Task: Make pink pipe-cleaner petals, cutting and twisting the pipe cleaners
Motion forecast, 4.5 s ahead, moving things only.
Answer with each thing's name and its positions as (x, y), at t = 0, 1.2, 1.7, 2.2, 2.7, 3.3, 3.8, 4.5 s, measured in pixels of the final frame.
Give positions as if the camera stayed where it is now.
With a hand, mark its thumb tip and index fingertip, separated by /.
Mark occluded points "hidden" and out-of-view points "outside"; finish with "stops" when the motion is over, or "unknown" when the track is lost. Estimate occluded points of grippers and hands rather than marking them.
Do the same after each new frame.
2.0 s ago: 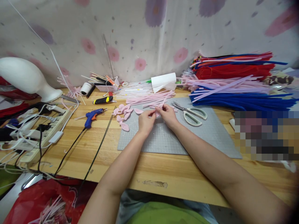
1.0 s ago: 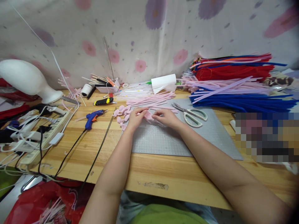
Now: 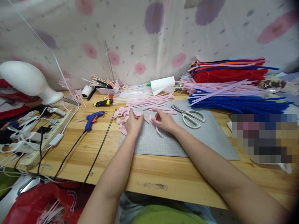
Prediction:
pink pipe-cleaner petal: (153, 118) (154, 111) (155, 110) (157, 111) (157, 111) (156, 112) (155, 111) (147, 108)
pink pipe-cleaner petal: (138, 114) (150, 114) (151, 113) (139, 107) (151, 113) (148, 110) (148, 110) (141, 108)
left hand: (143, 115)/(135, 109) (154, 116)/(152, 117) (154, 115)/(153, 119) (144, 115)/(141, 114) (161, 119)/(156, 120) (158, 118)/(153, 118) (158, 118)/(153, 117) (150, 113)/(147, 114)
right hand: (153, 119)/(151, 110) (158, 108)/(158, 103) (154, 110)/(157, 108) (157, 110)/(159, 109) (156, 109)/(159, 109) (152, 111)/(156, 109) (151, 112)/(154, 113) (156, 106)/(155, 110)

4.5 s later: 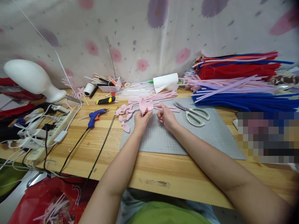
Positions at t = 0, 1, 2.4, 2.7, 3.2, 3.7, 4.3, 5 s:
pink pipe-cleaner petal: (150, 106) (132, 106) (130, 109) stops
pink pipe-cleaner petal: (143, 106) (124, 107) hidden hidden hidden hidden hidden hidden
long pink pipe cleaner: hidden hidden (157, 106) (163, 101) (154, 112) (156, 117) (156, 121) (159, 112)
left hand: (152, 111)/(149, 112) (133, 113)/(129, 102) (144, 111)/(136, 99) (148, 111)/(152, 113) (152, 112)/(155, 115) (159, 118)/(161, 120) (163, 124)/(161, 126) (163, 123)/(163, 124)
right hand: (159, 104)/(158, 108) (165, 108)/(163, 106) (172, 106)/(173, 105) (169, 99)/(171, 99) (158, 109)/(156, 108) (157, 107)/(158, 107) (154, 114)/(154, 119) (155, 109)/(157, 111)

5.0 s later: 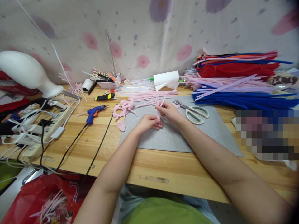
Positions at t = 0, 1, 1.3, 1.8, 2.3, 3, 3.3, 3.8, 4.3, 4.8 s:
long pink pipe cleaner: (159, 110) (166, 106) (165, 104) (163, 109) (165, 108) (166, 109) (168, 111) (169, 111) (162, 107) (145, 109)
left hand: (163, 120)/(163, 121) (159, 120)/(160, 122) (161, 117)/(160, 120) (157, 118)/(158, 122) (156, 118)/(157, 120) (159, 122)/(158, 125) (161, 125)/(160, 127) (165, 125)/(163, 128) (153, 116)/(153, 118) (150, 108)/(149, 110)
right hand: (155, 106)/(157, 108) (160, 116)/(157, 115) (158, 111)/(157, 112) (162, 106)/(166, 107) (171, 99)/(175, 100) (176, 96)/(173, 98) (176, 96)/(174, 99) (174, 94)/(176, 98) (172, 98)/(175, 101) (156, 110)/(158, 113)

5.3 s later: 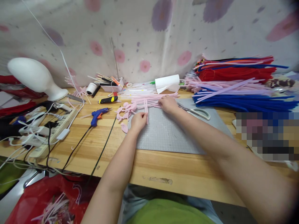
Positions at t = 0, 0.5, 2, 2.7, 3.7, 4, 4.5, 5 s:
long pink pipe cleaner: (146, 111) (150, 105) stops
long pink pipe cleaner: hidden (163, 99) (167, 107) (143, 107) stops
short pink pipe cleaner: hidden (171, 110) (171, 110) (166, 110) (157, 115) (149, 119) (152, 121) (144, 120)
left hand: (146, 114)/(147, 119) (145, 113)/(142, 106) (160, 116)/(161, 113) (145, 114)/(143, 105) (156, 109)/(154, 111) (148, 107)/(146, 110) (150, 111)/(146, 111) (148, 108)/(148, 111)
right hand: (161, 103)/(159, 103) (184, 96)/(183, 97) (174, 101)/(174, 101) (177, 109)/(173, 108) (159, 116)/(159, 118) (175, 108)/(175, 109) (172, 109)/(170, 108) (195, 115)/(198, 112)

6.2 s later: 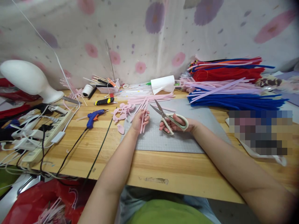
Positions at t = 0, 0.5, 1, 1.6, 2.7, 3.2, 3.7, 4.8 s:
white-handled scissors: (169, 118) (168, 119) (169, 117) (170, 115) (170, 116) (168, 115) (185, 110) (184, 106)
short pink pipe cleaner: (144, 121) (146, 119) (152, 121) (155, 120) (158, 116) (154, 116) (152, 112) (153, 114)
short pink pipe cleaner: (142, 123) (143, 123) hidden hidden hidden hidden hidden (155, 130)
left hand: (146, 111)/(146, 112) (148, 109)/(147, 111) (156, 112)/(154, 116) (158, 113)/(156, 117) (161, 116)/(155, 119) (156, 113)/(153, 118) (150, 113)/(150, 116) (130, 113)/(134, 109)
right hand: (173, 115)/(163, 126) (171, 110)/(160, 129) (174, 108)/(159, 125) (179, 103)/(160, 119) (180, 105)/(165, 121) (165, 118)/(164, 122) (181, 114)/(181, 114) (183, 109)/(186, 109)

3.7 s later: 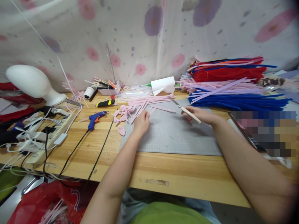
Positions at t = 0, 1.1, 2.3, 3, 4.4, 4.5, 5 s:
pink pipe-cleaner petal: (131, 110) (131, 110) (131, 110) (171, 119) (171, 116) (170, 115) (158, 126)
pink pipe-cleaner petal: hidden (130, 113) (130, 103) (149, 115) (148, 116) (147, 116) (151, 116)
left hand: (150, 115)/(151, 118) (131, 114)/(134, 110) (133, 106)/(131, 105) (150, 114)/(149, 113) (151, 116)/(147, 114) (150, 116)/(148, 114) (153, 117)/(152, 115)
right hand: (181, 115)/(182, 115) (183, 110)/(186, 110) (156, 125)/(157, 125) (165, 110)/(167, 111) (168, 109)/(170, 114) (168, 108)/(169, 114) (155, 120)/(156, 121)

